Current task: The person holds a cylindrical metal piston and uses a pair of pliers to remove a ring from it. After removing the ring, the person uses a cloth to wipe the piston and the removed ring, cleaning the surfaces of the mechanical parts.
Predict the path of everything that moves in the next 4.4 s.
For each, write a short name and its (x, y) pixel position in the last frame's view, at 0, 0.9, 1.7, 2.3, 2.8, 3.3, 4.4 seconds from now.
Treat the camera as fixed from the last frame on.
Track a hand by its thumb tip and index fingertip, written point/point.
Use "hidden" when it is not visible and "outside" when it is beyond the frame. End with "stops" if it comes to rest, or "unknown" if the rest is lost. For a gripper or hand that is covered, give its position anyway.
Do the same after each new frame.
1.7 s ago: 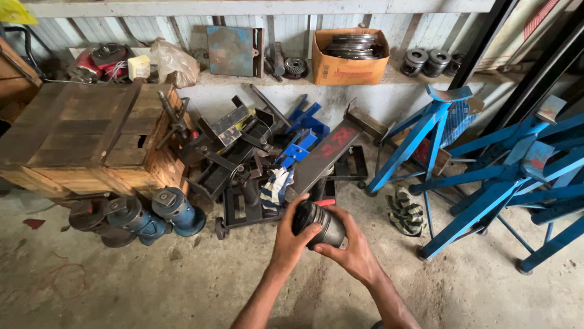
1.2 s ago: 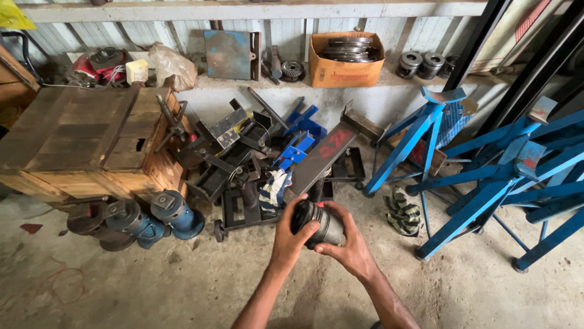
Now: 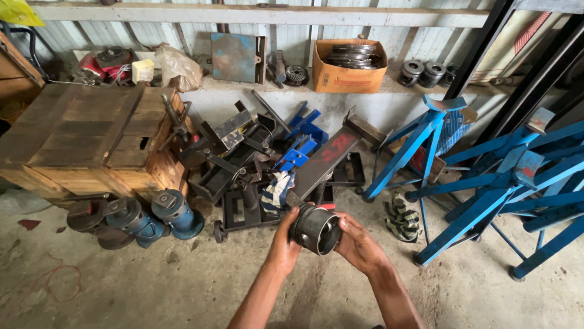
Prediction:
cylindrical metal piston: (317, 228) (311, 220) (330, 214) (328, 215) (320, 218) (322, 218) (315, 217)
left hand: (294, 210)/(311, 205) (315, 219)/(291, 201) (304, 214)/(311, 211) (302, 215)/(306, 207) (292, 214)/(304, 209) stops
right hand: (344, 220)/(330, 217) (322, 242)/(338, 207) (349, 223)/(326, 216) (347, 223)/(324, 217) (344, 223)/(320, 217) (345, 223)/(326, 221) (331, 231)/(319, 210)

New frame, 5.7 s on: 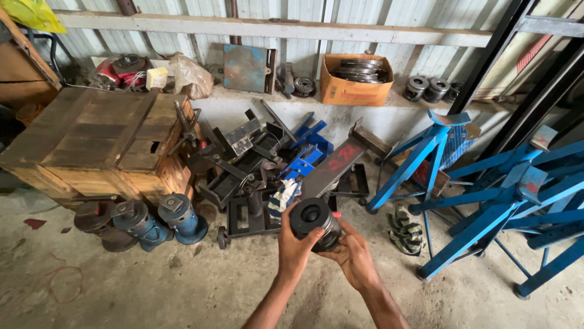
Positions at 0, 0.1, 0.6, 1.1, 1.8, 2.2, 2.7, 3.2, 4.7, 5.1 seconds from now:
cylindrical metal piston: (315, 224) (315, 224) (316, 226) (314, 228) (308, 228) (308, 228) (277, 213) (232, 209) (244, 208) (244, 207)
thin metal piston rings: hidden hidden hidden hidden hidden hidden (361, 248) (309, 214) (290, 193) (290, 185)
left hand: (322, 228)/(300, 203) (323, 229)/(300, 204) (320, 227)/(300, 206) (312, 226)/(298, 210) (277, 213)/(300, 210) (277, 213)/(297, 209) (247, 210)/(268, 201) (198, 223)/(224, 203) (210, 219)/(237, 201) (210, 219)/(238, 201)
right hand: (345, 237)/(333, 218) (342, 236)/(331, 218) (344, 238)/(336, 224) (343, 238)/(332, 221) (329, 231)/(331, 230) (328, 230)/(330, 231) (343, 229)/(341, 230) (298, 209)/(299, 212) (297, 213)/(295, 208) (311, 198)/(306, 197)

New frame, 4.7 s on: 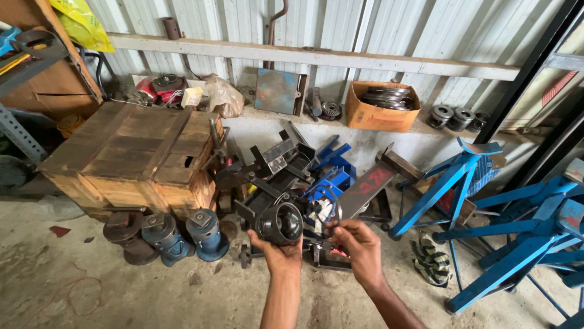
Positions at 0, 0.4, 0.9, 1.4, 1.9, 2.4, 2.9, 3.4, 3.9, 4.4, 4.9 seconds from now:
cylindrical metal piston: (279, 223) (280, 222) (269, 214) (268, 210) (249, 217) (256, 216) (257, 215) (258, 216) (258, 217) (259, 217) (274, 217)
thin metal piston rings: (332, 210) (331, 202) (304, 206) hidden hidden hidden hidden hidden hidden hidden (329, 205)
left hand: (247, 232)/(272, 216) (247, 233)/(273, 216) (245, 228)/(250, 217) (242, 223)/(245, 208) (223, 233)/(231, 219) (230, 228)/(236, 216) (232, 227)/(238, 215) (232, 226)/(239, 214) (235, 227)/(240, 216) (234, 225)/(241, 216) (240, 226)/(258, 206)
right hand: (339, 230)/(336, 226) (353, 217)/(348, 215) (303, 206)/(302, 204) (301, 209)/(301, 207) (301, 207)/(300, 207) (285, 204)/(283, 204) (281, 207)/(284, 204) (281, 206)/(284, 207) (275, 211)/(269, 210) (286, 204)/(286, 211) (344, 220)/(339, 224)

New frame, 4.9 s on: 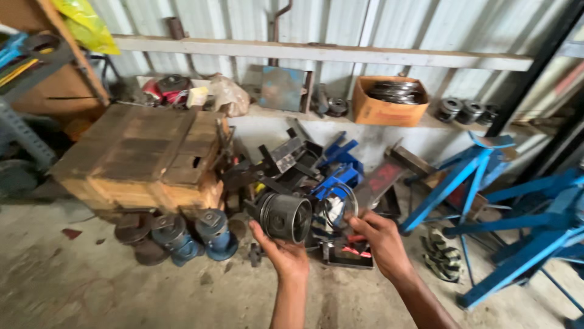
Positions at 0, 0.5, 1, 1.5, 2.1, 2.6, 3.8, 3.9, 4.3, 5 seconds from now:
cylindrical metal piston: (286, 218) (329, 233) (327, 235) (324, 236) (323, 239) (325, 242) (328, 248) (329, 247) (334, 250) (327, 246)
thin metal piston rings: (340, 205) (385, 235) (375, 246) (370, 248) (362, 248) (365, 240) (362, 236) (362, 236) (363, 238) (360, 231)
left hand: (252, 227)/(269, 206) (295, 225)/(328, 210) (291, 223)/(337, 212) (287, 224)/(334, 211) (285, 225)/(331, 211) (286, 226)/(338, 215) (291, 228)/(342, 221) (290, 227)/(342, 221) (299, 226)/(347, 221) (295, 223)/(342, 221)
right hand: (355, 220)/(350, 224) (397, 255)/(386, 253) (367, 278)/(364, 273) (363, 280)/(359, 275) (361, 277)/(356, 271) (366, 264)/(363, 255) (362, 262)/(356, 252) (361, 261)/(356, 252) (359, 264)/(360, 258) (360, 263)/(359, 256)

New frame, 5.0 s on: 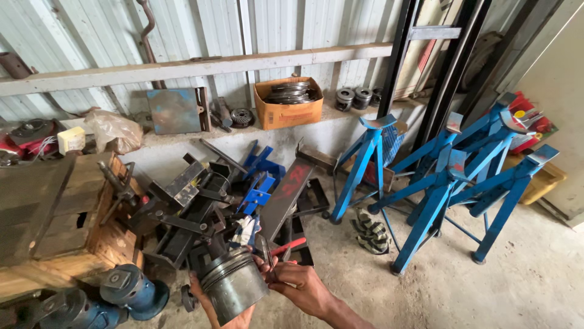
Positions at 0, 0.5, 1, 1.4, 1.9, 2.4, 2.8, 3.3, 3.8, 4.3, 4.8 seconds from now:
cylindrical metal piston: (234, 284) (234, 286) (233, 281) (225, 259) (250, 235) (249, 232) (249, 228) (235, 224) (248, 228) (249, 229) (261, 234)
thin metal piston rings: (266, 254) (269, 264) (280, 251) (296, 232) (316, 224) (315, 227) stops
left hand: (191, 272)/(247, 250) (190, 277)/(244, 253) (188, 277)/(231, 254) (199, 259)/(199, 249) (266, 240)/(229, 226) (265, 238)/(230, 225) (266, 233)/(228, 222) (256, 225)/(215, 220) (265, 236)/(228, 218) (265, 239)/(225, 218) (277, 244)/(240, 220)
right hand: (273, 289)/(270, 282) (271, 292)/(271, 287) (281, 275)/(274, 270) (296, 251)/(288, 246) (312, 244)/(304, 239) (310, 248)/(303, 244) stops

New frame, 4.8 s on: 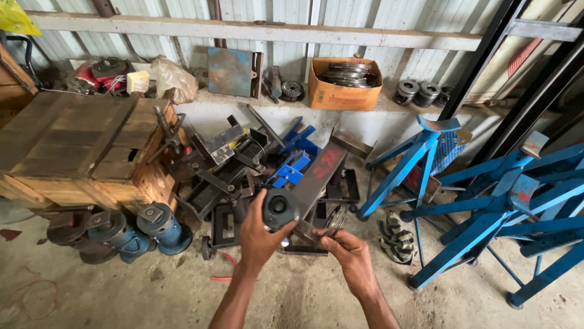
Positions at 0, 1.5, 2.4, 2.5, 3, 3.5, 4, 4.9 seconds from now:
cylindrical metal piston: (279, 209) (299, 225) (303, 190) stops
left hand: (294, 223)/(263, 190) (308, 246)/(292, 201) (311, 210)/(294, 172) (313, 210)/(295, 171) (316, 213)/(298, 173) (271, 154)/(266, 147) (260, 143)/(258, 145) (255, 153)/(255, 152)
right hand: (324, 241)/(318, 234) (334, 232)/(328, 226) (330, 229)/(324, 224) (329, 230)/(323, 225) (325, 228)/(319, 224) (322, 231)/(317, 226) (315, 230)/(310, 227) (315, 231)/(310, 227)

